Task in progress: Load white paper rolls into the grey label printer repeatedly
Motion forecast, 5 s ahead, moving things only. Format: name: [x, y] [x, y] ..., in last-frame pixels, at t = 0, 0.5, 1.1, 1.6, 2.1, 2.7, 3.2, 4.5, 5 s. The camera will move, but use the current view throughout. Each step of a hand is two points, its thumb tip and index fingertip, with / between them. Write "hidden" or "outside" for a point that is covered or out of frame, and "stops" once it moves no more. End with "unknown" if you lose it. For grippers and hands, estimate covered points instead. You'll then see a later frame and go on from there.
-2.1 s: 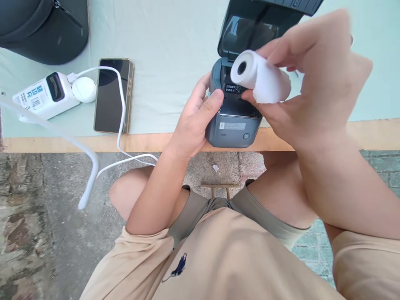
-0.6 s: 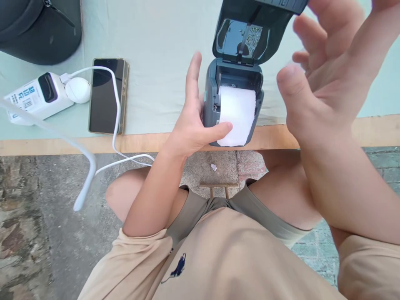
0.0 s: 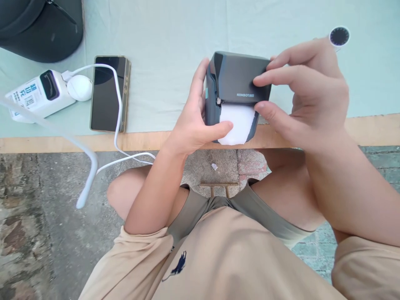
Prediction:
grey label printer: [236, 96] [238, 97] [237, 98] [237, 98] [244, 89] [238, 97] stops
white paper roll with small core: [237, 121] [235, 132] [234, 131] [235, 132] [240, 105] [240, 105] [377, 27] [287, 85] [287, 85]
thin white paper roll with wide black core: [336, 40] [336, 40] [336, 40] [336, 40] [336, 40] [336, 40] [336, 40] [318, 49] [295, 58]
left hand: [238, 123]/[209, 56] [230, 104]/[228, 76] [211, 81]/[234, 74] [204, 78]/[235, 71] [220, 84]/[232, 66] [224, 83]/[238, 69] [217, 81]/[232, 69] stops
right hand: [260, 111]/[257, 81] [256, 108]/[257, 63] [255, 109]/[255, 64] [254, 122]/[260, 52] [293, 77]/[299, 40] [246, 106]/[231, 79] outside/[325, 23] [309, 72]/[323, 28] unknown

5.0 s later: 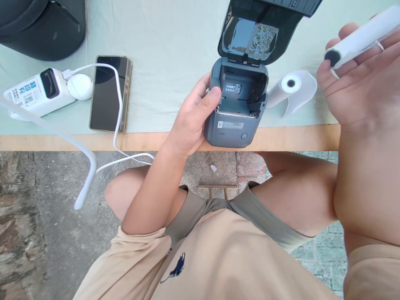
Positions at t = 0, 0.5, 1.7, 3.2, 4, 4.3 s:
thin white paper roll with wide black core: [295, 64] [260, 77] [239, 109] [234, 133] stops
left hand: [218, 84]/[233, 71] [228, 95]/[230, 70] [237, 118]/[232, 79] [236, 100]/[233, 80] [201, 78]/[231, 73] [203, 77]/[234, 78]

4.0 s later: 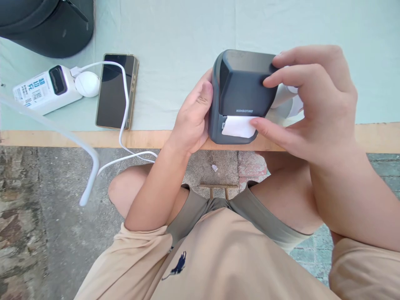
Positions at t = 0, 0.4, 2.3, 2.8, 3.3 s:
white paper roll with small core: [286, 98] [286, 98] [286, 98] [311, 74] [311, 53]
thin white paper roll with wide black core: [239, 126] [239, 128] [318, 59] [342, 47] [342, 47]
left hand: [209, 76]/[239, 71] [211, 74]/[242, 77] [228, 87]/[245, 81] [228, 86]/[243, 80] [228, 90]/[239, 79]
right hand: [254, 124]/[265, 85] [256, 124]/[280, 74] [291, 98]/[307, 59] [291, 94]/[341, 22] unknown

